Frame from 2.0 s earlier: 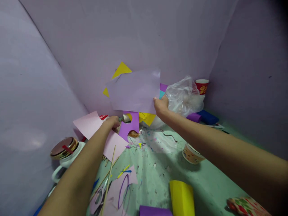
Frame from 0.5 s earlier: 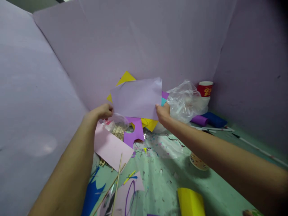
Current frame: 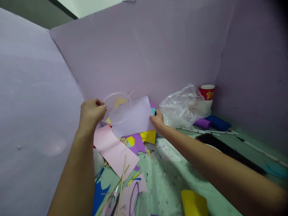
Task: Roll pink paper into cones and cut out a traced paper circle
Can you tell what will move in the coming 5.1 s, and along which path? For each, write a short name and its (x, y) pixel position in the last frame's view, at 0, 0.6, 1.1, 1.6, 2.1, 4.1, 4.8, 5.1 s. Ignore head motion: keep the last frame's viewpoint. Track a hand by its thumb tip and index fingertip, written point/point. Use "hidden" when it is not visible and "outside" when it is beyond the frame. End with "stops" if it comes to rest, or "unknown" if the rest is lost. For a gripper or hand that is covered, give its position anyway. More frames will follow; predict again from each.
stack of colored paper sheets, lavender on top: (134, 117) (137, 126) stops
clear round plastic lid: (117, 108) (136, 129) outside outside outside hidden outside outside
left hand: (105, 108)/(104, 107) (118, 135)/(115, 137) outside outside outside unknown
right hand: (150, 111)/(151, 109) (175, 116)/(168, 110) outside outside outside unknown

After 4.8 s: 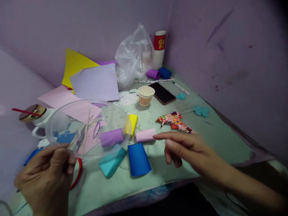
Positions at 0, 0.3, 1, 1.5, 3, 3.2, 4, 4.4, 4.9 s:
clear round plastic lid: (88, 128) (126, 145) (129, 146) (128, 144) (129, 146) (129, 146) (127, 147) stops
left hand: (71, 151)/(66, 149) (90, 157)/(94, 155) (99, 159)/(107, 154) (99, 158)/(104, 153) (107, 148)/(107, 132) (109, 149)/(107, 132) (99, 153)/(95, 133) unknown
right hand: (165, 140)/(152, 138) (151, 129)/(144, 115) (151, 136)/(147, 128) (150, 135)/(147, 130) (136, 131)/(129, 121) (136, 132)/(128, 121) (157, 112)/(153, 106) (165, 123)/(161, 115) (167, 128)/(160, 126)

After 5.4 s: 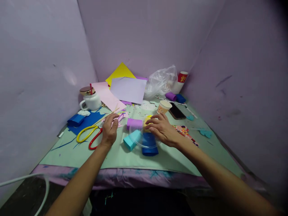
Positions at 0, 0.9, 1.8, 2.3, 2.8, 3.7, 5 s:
clear round plastic lid: (143, 133) (143, 133) (130, 105) (124, 111) (120, 110) stops
yellow paper tube: (148, 121) (148, 121) (148, 121) (148, 121) (148, 121) (149, 121) (153, 102)
dark blue paper tube: (149, 144) (149, 144) (149, 144) (149, 144) (149, 144) (149, 144) (138, 101)
left hand: (119, 119)/(119, 116) (116, 117)/(117, 121) (124, 106)/(122, 110) (118, 108)/(118, 110) unknown
right hand: (149, 128)/(144, 131) (191, 131)/(186, 130) (172, 115)/(170, 113) (175, 117)/(174, 118) (180, 118)/(178, 118) (153, 112)/(158, 113) (154, 97)/(154, 97)

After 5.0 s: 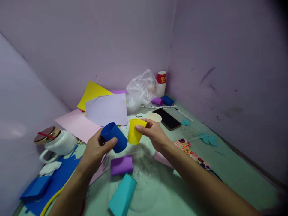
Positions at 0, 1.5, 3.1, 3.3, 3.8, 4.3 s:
yellow paper tube: (136, 131) (134, 138) (134, 141) stops
dark blue paper tube: (114, 137) (124, 142) stops
pink paper tube: (162, 159) hidden (146, 141) (146, 142) (149, 140) (149, 142)
left hand: (117, 137)/(113, 131) (128, 149)/(127, 135) (110, 164)/(110, 153) (110, 165)/(110, 155) (107, 166)/(110, 159) (104, 183)/(106, 188)
right hand: (134, 126)/(136, 120) (132, 149)/(131, 134) (145, 151)/(143, 133) (145, 152)/(144, 133) (147, 148)/(144, 140) (145, 148)/(144, 141)

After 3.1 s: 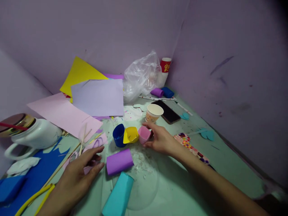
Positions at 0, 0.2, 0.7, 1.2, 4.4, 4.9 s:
pink paper tube: (144, 135) (144, 136) (147, 134) (146, 137) (167, 93) (167, 93)
left hand: (103, 162)/(103, 148) (103, 163)/(103, 149) (100, 164)/(103, 154) (95, 183)/(98, 188) unknown
right hand: (144, 145)/(142, 126) (143, 147)/(142, 125) (146, 142)/(142, 133) (143, 142)/(142, 134) (167, 89)/(168, 87) (173, 87)/(172, 85)

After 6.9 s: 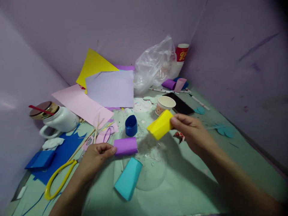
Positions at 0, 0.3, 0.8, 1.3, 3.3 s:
yellow paper tube: (161, 125) (150, 137) (150, 138) (150, 137) (151, 139)
left hand: (118, 148)/(114, 156) (119, 148)/(113, 157) (119, 147)/(116, 151) (118, 136)/(117, 139) (88, 113)/(82, 112)
right hand: (169, 119)/(165, 124) (158, 132)/(158, 138) (159, 132)/(152, 132) (154, 127)/(147, 128) (164, 127)/(160, 124)

